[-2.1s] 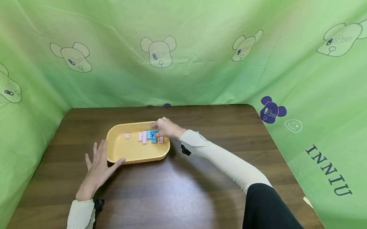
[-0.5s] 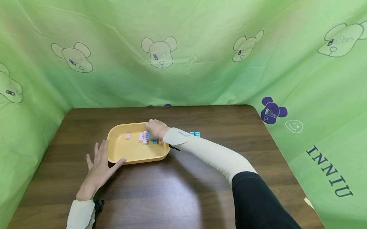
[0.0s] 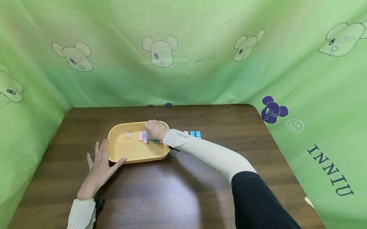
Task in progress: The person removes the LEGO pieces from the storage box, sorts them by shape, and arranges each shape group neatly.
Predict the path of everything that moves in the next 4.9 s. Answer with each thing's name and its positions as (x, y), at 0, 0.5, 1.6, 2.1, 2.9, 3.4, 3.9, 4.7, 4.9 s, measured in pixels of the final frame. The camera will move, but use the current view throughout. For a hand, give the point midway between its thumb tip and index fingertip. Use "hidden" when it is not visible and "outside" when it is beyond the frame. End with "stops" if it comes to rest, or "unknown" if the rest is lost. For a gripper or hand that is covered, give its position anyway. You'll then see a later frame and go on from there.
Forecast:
blue rectangular LEGO brick: (149, 135) (149, 135) (151, 132) (156, 131) (167, 128) (180, 126) (192, 129) (204, 134) (204, 135)
right hand: (158, 135) (160, 136) (159, 134) (162, 132) (174, 129) (187, 127) (199, 130) (211, 134) (211, 135)

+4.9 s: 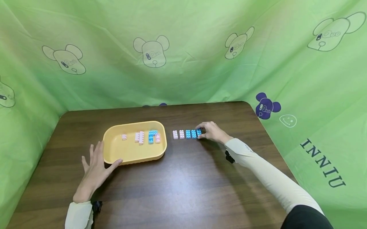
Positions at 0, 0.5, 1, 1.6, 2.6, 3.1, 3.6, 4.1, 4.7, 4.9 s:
right hand: (206, 133) (206, 134) (207, 134) (207, 130) (184, 124) (172, 126) (164, 129) (159, 133) stops

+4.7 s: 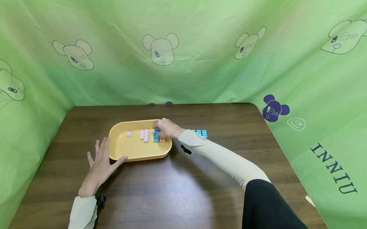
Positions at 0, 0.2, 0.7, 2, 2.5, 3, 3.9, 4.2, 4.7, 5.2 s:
blue rectangular LEGO brick: (158, 132) (158, 132) (157, 133) (156, 135) (157, 135) (159, 132) (165, 130) (171, 127) (184, 126) (196, 128)
pink rectangular LEGO brick: (163, 139) (163, 139) (161, 140) (157, 143) stops
small blue square LEGO brick: (156, 139) (156, 139) (156, 140) (151, 143) stops
right hand: (164, 132) (165, 131) (166, 131) (166, 134) (165, 134) (167, 133) (174, 130) (179, 128) (193, 127) (204, 129)

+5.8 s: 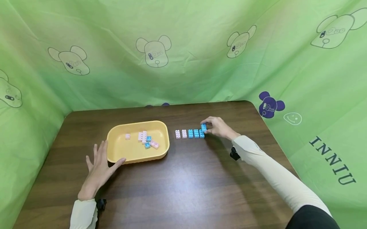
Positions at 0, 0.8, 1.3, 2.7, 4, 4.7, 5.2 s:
right hand: (212, 128) (216, 133) (216, 129) (161, 130) (148, 135) stops

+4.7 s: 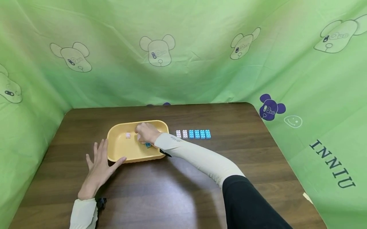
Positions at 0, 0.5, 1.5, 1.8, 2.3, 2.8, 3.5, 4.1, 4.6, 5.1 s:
pink rectangular LEGO brick: (139, 136) (139, 137) (139, 133) (142, 132) (148, 131) (156, 130) (169, 127) (182, 127) (194, 127) (202, 129)
right hand: (148, 136) (148, 135) (148, 133) (150, 132) (156, 132) (163, 131) (175, 129) (189, 129) (201, 129) (210, 131)

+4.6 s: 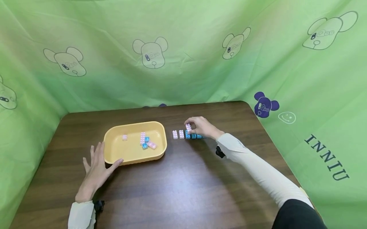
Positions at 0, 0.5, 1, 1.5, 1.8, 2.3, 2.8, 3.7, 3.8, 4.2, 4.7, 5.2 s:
pink rectangular LEGO brick: (189, 127) (198, 128) (207, 130) (211, 132) stops
right hand: (196, 129) (205, 130) (215, 132) (219, 133) (218, 133) (219, 133) (217, 130) (193, 127) (189, 127) (177, 127) (165, 132) (160, 138)

